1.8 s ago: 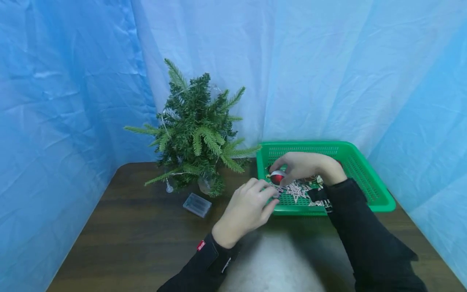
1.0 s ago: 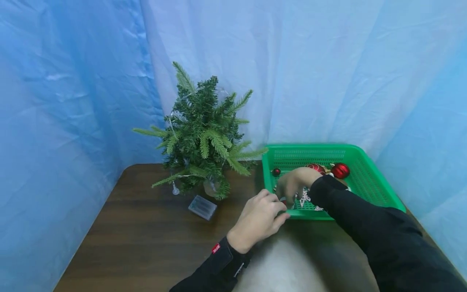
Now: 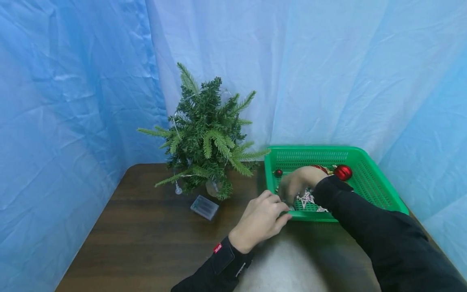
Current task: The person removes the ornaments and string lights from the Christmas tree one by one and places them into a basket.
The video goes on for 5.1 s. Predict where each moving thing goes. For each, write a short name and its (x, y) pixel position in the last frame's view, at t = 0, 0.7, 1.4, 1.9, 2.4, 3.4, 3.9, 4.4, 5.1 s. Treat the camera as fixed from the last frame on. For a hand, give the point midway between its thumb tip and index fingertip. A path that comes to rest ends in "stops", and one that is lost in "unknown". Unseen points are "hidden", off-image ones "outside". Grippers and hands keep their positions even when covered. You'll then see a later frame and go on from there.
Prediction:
clear string lights with battery box: (177, 131) (177, 131) (177, 131) (177, 131) (176, 132) (176, 133) (168, 126) (160, 141) (167, 149)
left hand: (288, 212) (281, 203) (187, 141) (180, 143) (180, 142) (175, 133) (164, 129) (154, 103) (179, 107)
right hand: (286, 205) (273, 161) (241, 128) (237, 124) (235, 122) (239, 121) (248, 117) (249, 109) (249, 101)

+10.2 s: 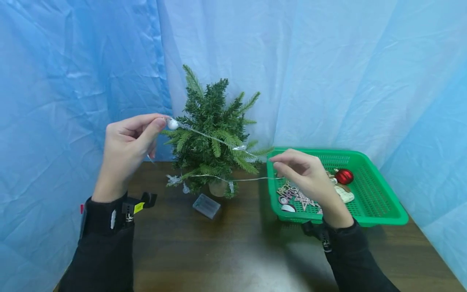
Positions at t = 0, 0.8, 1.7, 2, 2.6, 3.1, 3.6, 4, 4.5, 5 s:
clear string lights with battery box: (219, 141) (217, 175) (219, 182) (219, 182) (219, 182) (217, 182) (213, 180) (201, 184) (189, 189) (162, 182)
left hand: (164, 122) (167, 161) (178, 173) (180, 175) (186, 181) (180, 181) (172, 174) (163, 168) (155, 161) (144, 157)
right hand: (271, 166) (260, 187) (257, 192) (256, 194) (254, 195) (252, 193) (247, 188) (234, 201) (221, 208) (217, 215)

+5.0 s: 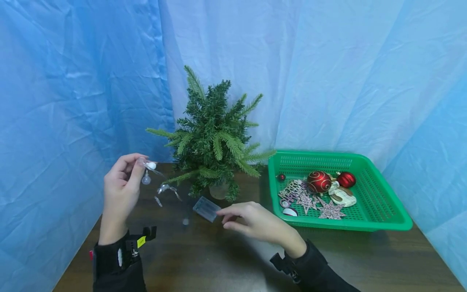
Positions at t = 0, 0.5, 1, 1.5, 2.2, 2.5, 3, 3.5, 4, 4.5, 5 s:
clear string lights with battery box: (162, 185) (153, 197) (161, 179) (153, 170) (165, 158) (168, 162) (168, 165) (155, 154) (148, 135) (157, 108) (158, 97)
left hand: (144, 159) (147, 162) (150, 157) (152, 141) (170, 141) (172, 154) (172, 152) (166, 140) (154, 117) (154, 93) (152, 80)
right hand: (218, 219) (219, 224) (239, 203) (263, 141) (247, 128) (245, 127) (241, 130) (244, 127) (245, 121) (245, 108) (250, 93)

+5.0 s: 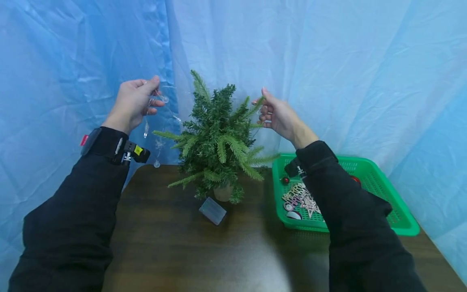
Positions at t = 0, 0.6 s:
clear string lights with battery box: (165, 101) (181, 96)
left hand: (159, 84) (167, 73)

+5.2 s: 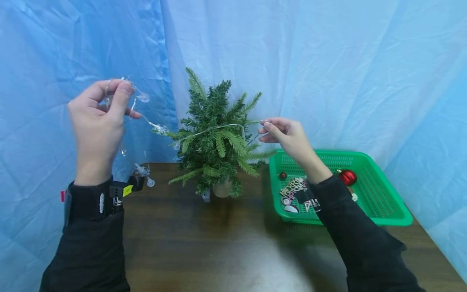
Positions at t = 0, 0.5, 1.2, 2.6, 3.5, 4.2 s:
clear string lights with battery box: (186, 136) (192, 144) (204, 138) (210, 136) stops
left hand: (132, 87) (154, 98) (165, 127) (189, 155) (193, 155) (183, 153)
right hand: (259, 125) (269, 131) (271, 150) (253, 174) (248, 186) (258, 170)

